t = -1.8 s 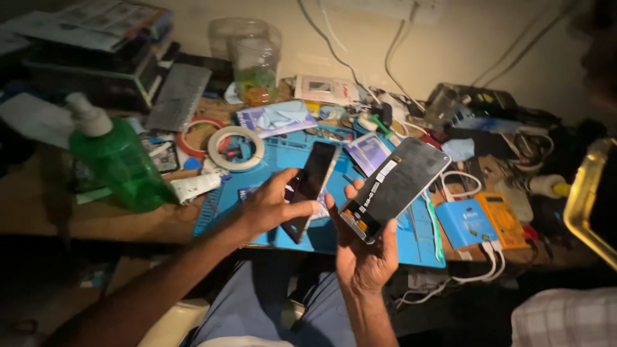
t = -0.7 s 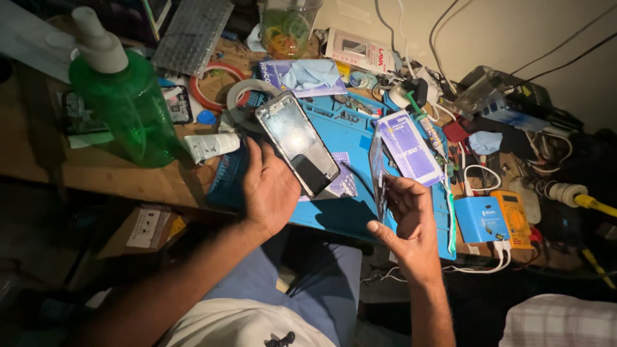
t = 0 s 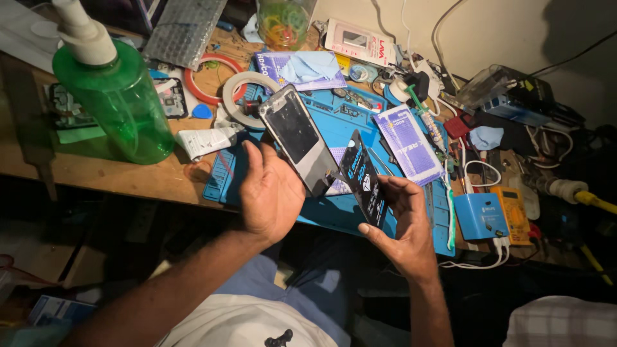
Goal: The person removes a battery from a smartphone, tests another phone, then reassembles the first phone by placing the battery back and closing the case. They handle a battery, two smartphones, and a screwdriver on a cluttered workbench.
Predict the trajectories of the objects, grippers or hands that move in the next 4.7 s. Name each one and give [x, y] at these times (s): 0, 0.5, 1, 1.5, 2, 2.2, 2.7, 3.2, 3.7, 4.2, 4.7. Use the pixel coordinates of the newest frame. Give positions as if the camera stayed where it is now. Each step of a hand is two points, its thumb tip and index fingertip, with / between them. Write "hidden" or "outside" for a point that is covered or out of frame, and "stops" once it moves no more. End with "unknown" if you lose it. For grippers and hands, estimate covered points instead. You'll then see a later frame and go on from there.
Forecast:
opened smartphone body: [300, 141] [322, 133] [345, 133] [377, 109] [383, 117] [380, 123] [378, 123] [375, 129] [374, 127] [375, 127] [369, 136]
replacement phone screen: [363, 179] [376, 181] [386, 158] [404, 124] [405, 123] [401, 127] [391, 126] [384, 126] [384, 125] [383, 126] [375, 134]
left hand: [245, 141]/[293, 117] [273, 132]/[314, 114] [316, 125]/[349, 112] [371, 106]/[369, 73] [382, 120]/[388, 80] [380, 129]/[386, 87] [381, 125]/[379, 94] [378, 125]/[380, 97] [377, 127]/[379, 103] [378, 130]/[382, 110] [383, 126]/[384, 100]
right hand: [360, 227]/[389, 179] [369, 229]/[401, 181] [374, 203]/[408, 149] [379, 176]/[401, 128] [373, 177]/[394, 128] [370, 177]/[389, 131] [368, 177]/[380, 131] [365, 178]/[376, 133] [363, 176]/[375, 133] [361, 179]/[373, 134] [353, 179]/[371, 133]

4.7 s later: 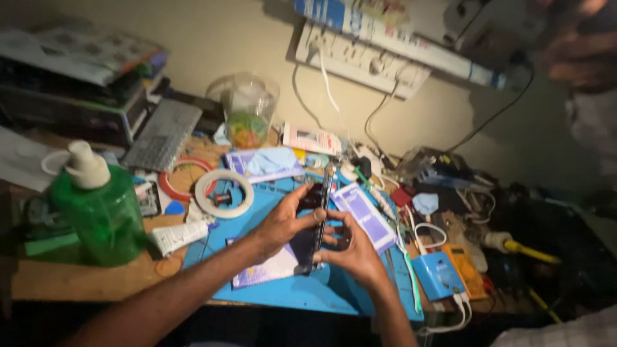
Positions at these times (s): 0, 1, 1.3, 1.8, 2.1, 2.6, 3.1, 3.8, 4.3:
opened smartphone body: [323, 214] [317, 208] [315, 206] [297, 222] [298, 225] [302, 221] [298, 236] [279, 250] [277, 248]
left hand: [329, 208]/[330, 183] [315, 186]/[323, 174] [300, 205]/[304, 181] [282, 222]/[290, 202] [292, 239]/[293, 209] [292, 237]/[297, 217] [267, 219]/[270, 208] [246, 285]/[244, 232] [252, 273]/[253, 236]
right hand: [314, 255]/[326, 209] [336, 228]/[341, 210] [326, 237]/[331, 218] [348, 255]/[353, 235] [331, 255]/[326, 244] [333, 255]/[329, 243] [340, 239]/[338, 226] [315, 247]/[311, 220] [308, 267]/[302, 222]

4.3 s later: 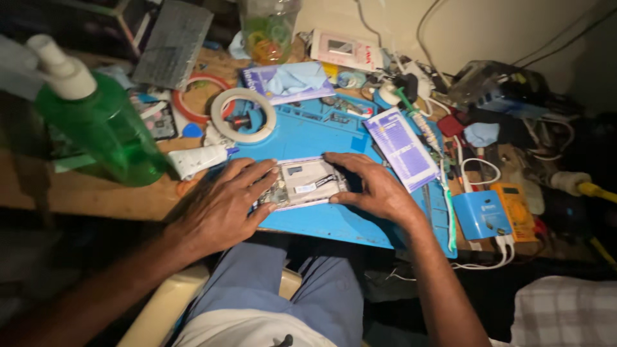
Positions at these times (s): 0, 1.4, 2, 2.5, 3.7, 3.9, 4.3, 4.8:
opened smartphone body: [301, 184] [284, 181] stops
white glue tube: [198, 159] [198, 159] [198, 159] [198, 159] [278, 267] [290, 280] [353, 252] [332, 247]
blue glue tube cap: [232, 150] [232, 150] [232, 150] [232, 150] [252, 295] [258, 290] [323, 241] [292, 237]
purple and white flat packet: [403, 148] [403, 148] [406, 143] [360, 110] stops
left hand: [274, 210]/[274, 172] [239, 158]/[239, 139] [249, 181]/[246, 158] [131, 174]/[129, 154] [283, 278]/[280, 264] [285, 292]/[295, 270] [285, 246]/[291, 213] [286, 237]/[276, 232]
right hand: [334, 204]/[327, 157] [430, 183]/[437, 167] [424, 152]/[433, 126] [356, 130]/[358, 113] [290, 265]/[302, 234] [303, 280]/[303, 253] [360, 258]/[357, 245] [332, 256]/[338, 241]

